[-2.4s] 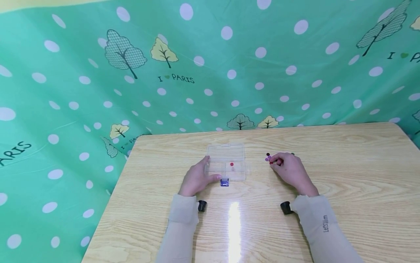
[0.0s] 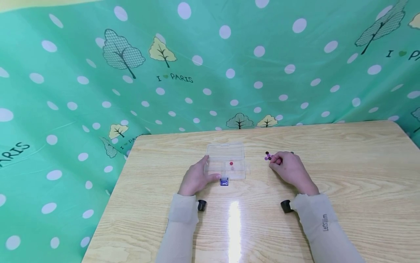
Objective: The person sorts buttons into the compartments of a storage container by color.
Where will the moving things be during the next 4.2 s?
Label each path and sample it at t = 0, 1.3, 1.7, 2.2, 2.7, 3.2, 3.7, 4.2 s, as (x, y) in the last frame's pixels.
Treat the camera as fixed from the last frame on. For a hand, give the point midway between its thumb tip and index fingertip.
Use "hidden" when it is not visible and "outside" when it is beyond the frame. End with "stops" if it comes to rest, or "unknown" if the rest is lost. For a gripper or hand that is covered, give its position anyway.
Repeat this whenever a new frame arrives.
red button: (270, 162) hidden hidden hidden hidden hidden hidden (239, 165)
right hand: (271, 165) (257, 162) (253, 162) (247, 163) (244, 163) (239, 164) stops

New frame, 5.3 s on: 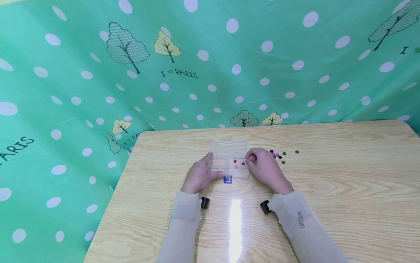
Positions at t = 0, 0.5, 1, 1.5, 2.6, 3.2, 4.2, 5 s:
right hand: (245, 162) (252, 161) (260, 159) (266, 159) (277, 161) (281, 163) stops

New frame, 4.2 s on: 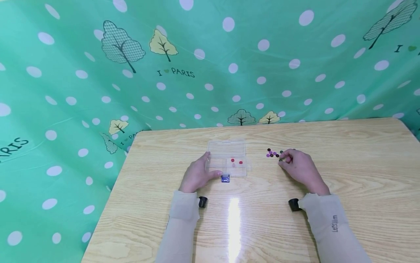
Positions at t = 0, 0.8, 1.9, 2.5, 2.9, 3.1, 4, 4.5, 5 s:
right hand: (279, 161) (280, 161) (281, 161) (281, 160) (280, 159) (278, 159) (268, 158) (261, 160) (254, 161)

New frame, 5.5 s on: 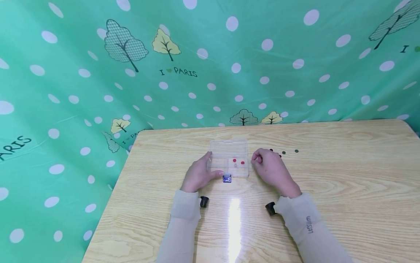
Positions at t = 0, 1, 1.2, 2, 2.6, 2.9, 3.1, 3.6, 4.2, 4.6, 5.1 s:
right hand: (252, 162) (245, 166) (245, 166) (241, 169) (241, 169) (241, 169) (242, 168) (249, 163) (261, 157) (269, 154) (276, 151)

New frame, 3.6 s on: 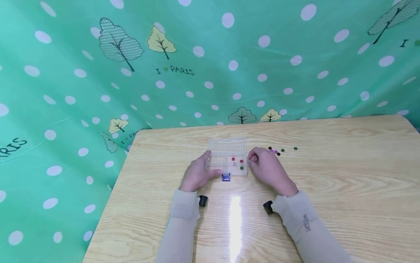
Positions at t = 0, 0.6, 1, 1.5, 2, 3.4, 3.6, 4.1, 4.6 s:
right hand: (247, 162) (260, 155) (268, 152) (275, 150) (279, 150) (283, 150) stops

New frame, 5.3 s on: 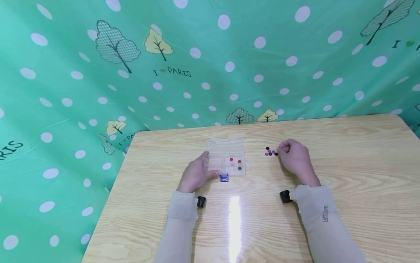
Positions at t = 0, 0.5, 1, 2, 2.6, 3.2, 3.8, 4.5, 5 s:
right hand: (279, 150) (276, 149) (271, 150) (261, 154) (254, 157) (249, 161) (244, 164) (239, 167) (238, 168)

